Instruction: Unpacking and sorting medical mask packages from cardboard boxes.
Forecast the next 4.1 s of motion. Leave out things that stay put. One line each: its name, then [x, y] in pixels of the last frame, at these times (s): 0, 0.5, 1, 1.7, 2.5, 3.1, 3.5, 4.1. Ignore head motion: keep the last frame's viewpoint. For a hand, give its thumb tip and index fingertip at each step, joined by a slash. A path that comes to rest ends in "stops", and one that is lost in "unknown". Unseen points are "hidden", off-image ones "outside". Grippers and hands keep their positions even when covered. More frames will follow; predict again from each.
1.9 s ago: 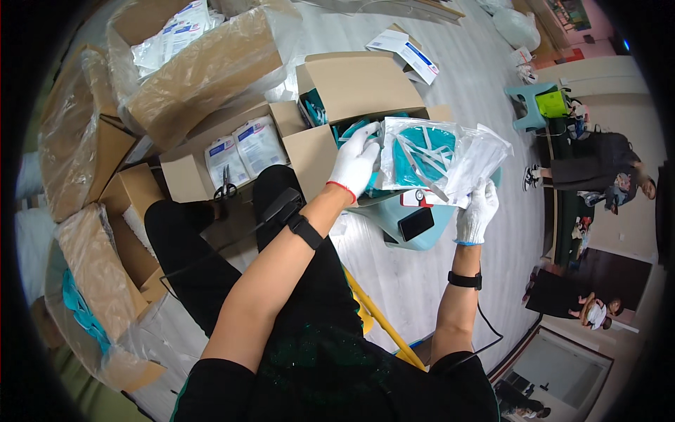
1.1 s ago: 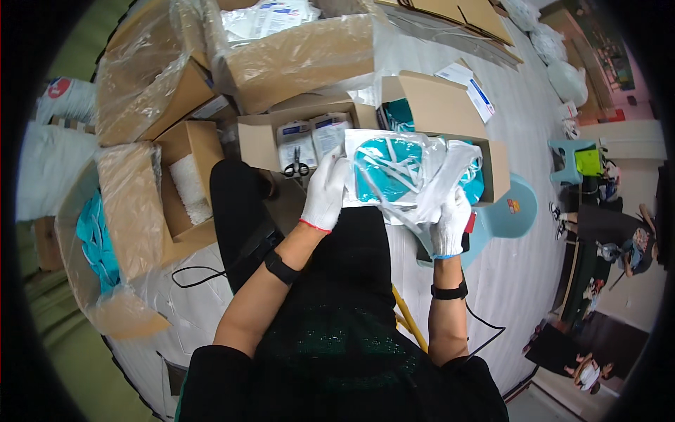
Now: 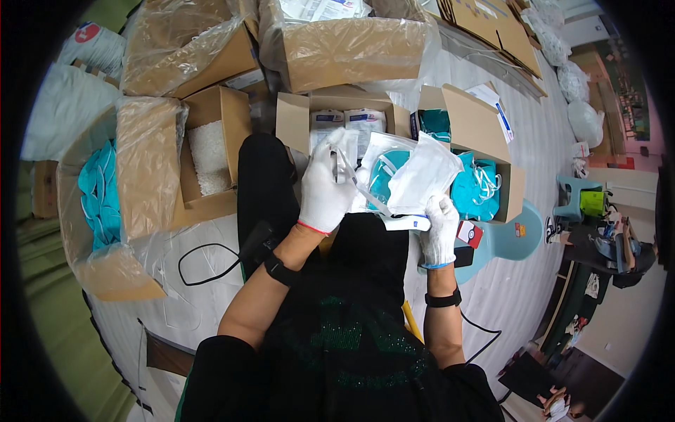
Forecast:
bunch of opened mask wrappers: [406, 179] [403, 179] [479, 184] [479, 171] outside [374, 3] stops
teal mask with white straps: [388, 176] [378, 173] [371, 147] hidden hidden hidden hidden hidden
black-handled scissors: [327, 151] [327, 151] [327, 151] [327, 151] [327, 151] [326, 146] [350, 146] [388, 179]
stack of white mask packages: [365, 121] [365, 121] [365, 121] [365, 121] [365, 121] [365, 121] [365, 121] [366, 141]
left hand: [366, 174]/[343, 135] [351, 177]/[345, 167] [355, 157]/[352, 155] [480, 208]/[472, 160] [310, 164]/[310, 156] [294, 168]/[299, 164] [312, 135]/[313, 132] [357, 126]/[348, 126]
right hand: [431, 198]/[427, 195] [427, 198]/[425, 201] [490, 218]/[488, 222] [485, 212]/[483, 213] [412, 11]/[405, 11] [328, 158]/[334, 156] [348, 160]/[356, 151] [379, 212]/[393, 185]

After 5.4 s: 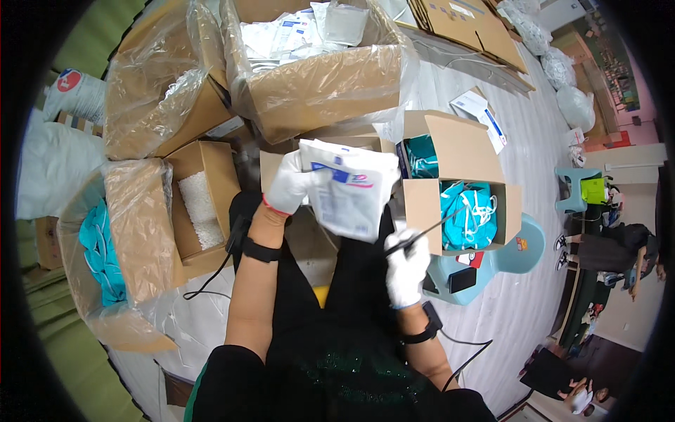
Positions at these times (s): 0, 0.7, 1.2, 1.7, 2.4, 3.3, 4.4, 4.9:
black-handled scissors: [411, 239] [403, 265] [384, 164] [326, 243] [360, 255] [354, 261] [420, 256] [417, 306]
stack of white mask packages: [349, 188] [338, 289] [281, 279] [287, 300] [314, 296] [330, 309] [368, 251] [386, 262]
single white mask package: hidden [373, 249] [365, 159] [333, 172] stops
left hand: [333, 175]/[338, 158] [315, 260]/[339, 249] [246, 249]/[274, 234] [252, 260]/[286, 249] [291, 263]/[318, 249] [353, 305]/[338, 282] [314, 270]/[298, 230] [367, 276]/[375, 236]
right hand: [389, 239]/[398, 236] [388, 269]/[398, 271] [376, 165]/[384, 157] [322, 265]/[315, 240] [339, 288]/[341, 250] [341, 300]/[350, 279] [415, 256]/[418, 253] [412, 284]/[412, 281]

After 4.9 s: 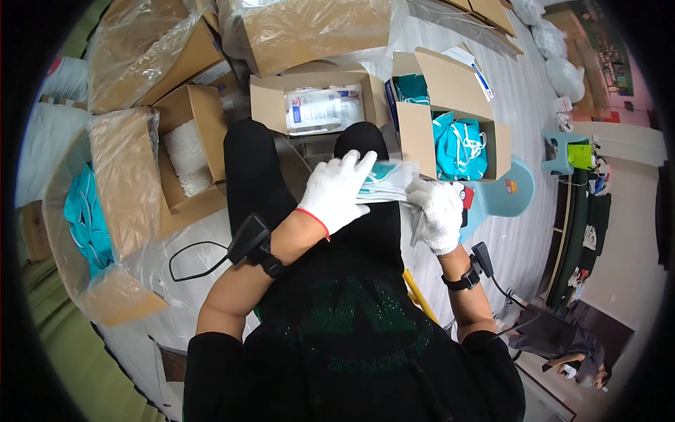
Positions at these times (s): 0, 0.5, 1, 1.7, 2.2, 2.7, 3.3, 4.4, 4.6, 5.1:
black-handled scissors: [419, 222] [444, 213] [416, 235] [408, 232] [405, 236] [410, 244] [408, 235] [437, 199] [381, 187] [316, 116]
stack of white mask packages: [382, 183] [388, 177] [386, 177] [377, 191] [380, 175] [380, 182] [382, 179] [324, 199] [311, 194] [267, 185]
left hand: [363, 199]/[370, 156] [361, 195]/[361, 184] [357, 194]/[359, 184] [372, 201]/[371, 197] [356, 191]/[356, 186] [361, 199]/[363, 191] [362, 192]/[359, 188] [314, 224]/[329, 199] [296, 215]/[313, 188] [246, 207]/[268, 174]
right hand: [411, 202]/[411, 196] [452, 219]/[431, 200] [400, 262]/[402, 232] [397, 243]/[398, 235] [397, 264]/[401, 245] [396, 258]/[405, 250] [396, 247]/[402, 239] [414, 225]/[409, 207] [366, 211]/[378, 184] [314, 126]/[322, 121]

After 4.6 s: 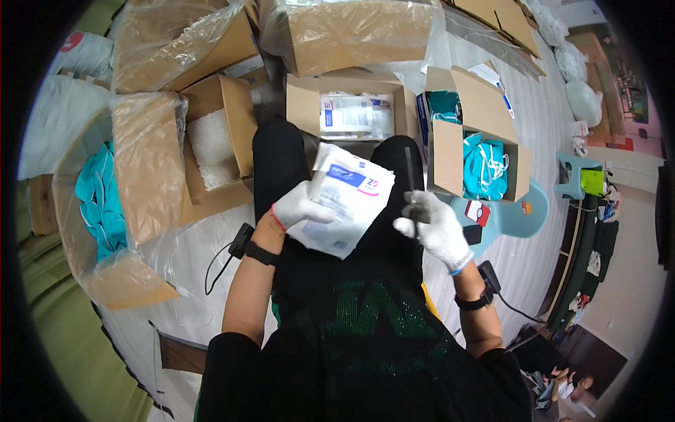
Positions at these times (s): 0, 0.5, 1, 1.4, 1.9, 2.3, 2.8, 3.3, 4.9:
black-handled scissors: [413, 200] [350, 125] [349, 142] [346, 134] [343, 123] stops
stack of white mask packages: [343, 200] [298, 187] [295, 189] [315, 183] [351, 208] [362, 202] [285, 205] [287, 216] [495, 173]
left hand: [327, 220]/[344, 195] [275, 207]/[299, 176] [273, 209]/[300, 179] [300, 200]/[319, 174] [355, 200]/[351, 189] [367, 177]/[363, 177] [285, 152]/[275, 167] [284, 155]/[275, 171] [460, 158]/[470, 167]
right hand: [396, 222]/[408, 197] [345, 132]/[352, 128] [348, 133]/[348, 132] [302, 115]/[308, 131] [353, 169]/[352, 165] [373, 143]/[371, 147] [312, 137]/[305, 145] [291, 179]/[293, 193] [522, 222]/[526, 218]

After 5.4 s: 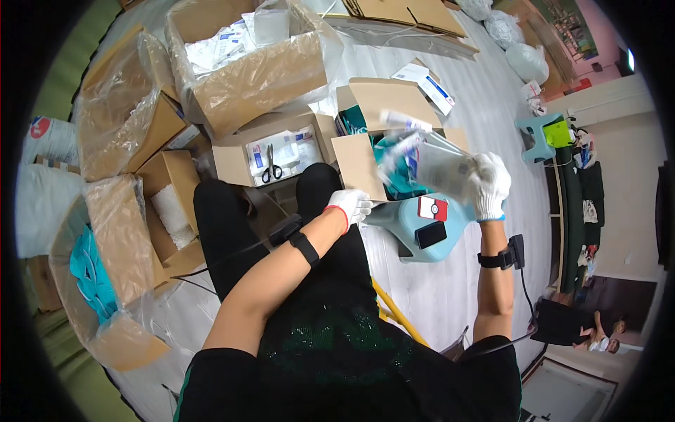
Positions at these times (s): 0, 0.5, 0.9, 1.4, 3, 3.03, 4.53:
stack of white mask packages: [435, 160] [447, 165] [466, 166] [496, 169] [307, 137] [306, 131] hidden
left hand: [362, 190]/[368, 196] [370, 194]/[373, 198] [380, 193]/[381, 196] [426, 166]/[422, 161] [291, 160]/[287, 154] [278, 161]/[275, 156] [205, 181]/[206, 179]
right hand: [472, 163]/[471, 160] [485, 161]/[483, 158] [503, 175]/[501, 173] [508, 181]/[504, 174] [348, 155]/[347, 159] [346, 147]/[344, 150] [278, 168]/[287, 168]

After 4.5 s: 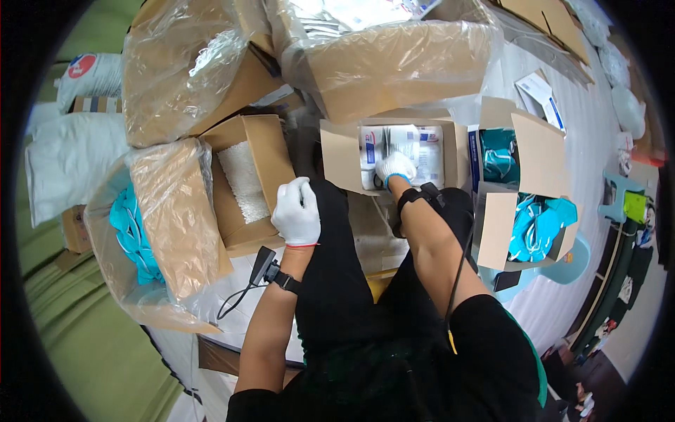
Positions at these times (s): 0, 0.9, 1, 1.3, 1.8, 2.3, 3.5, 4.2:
black-handled scissors: [384, 156] [440, 252] [438, 251] [439, 254] [439, 251] [444, 240] [471, 212] [492, 288]
single white mask package: [393, 145] [394, 147] [397, 162] [384, 163] [386, 163] hidden hidden hidden
stack of white mask packages: hidden [385, 176] [384, 175] [381, 169] [384, 166] [404, 139] [435, 255] [427, 294]
left hand: [304, 182]/[306, 179] [363, 136]/[370, 137] [369, 134]/[373, 136] [365, 131]/[361, 129] [371, 139]/[370, 132] [388, 151]/[390, 144] [342, 174]/[338, 139] [441, 296]/[442, 272]
right hand: [384, 161]/[393, 162] [430, 263]/[434, 259] [430, 262]/[434, 258] [429, 261]/[433, 258] [430, 258]/[434, 255] [433, 250]/[437, 251] [483, 228]/[491, 231] [476, 294]/[487, 270]

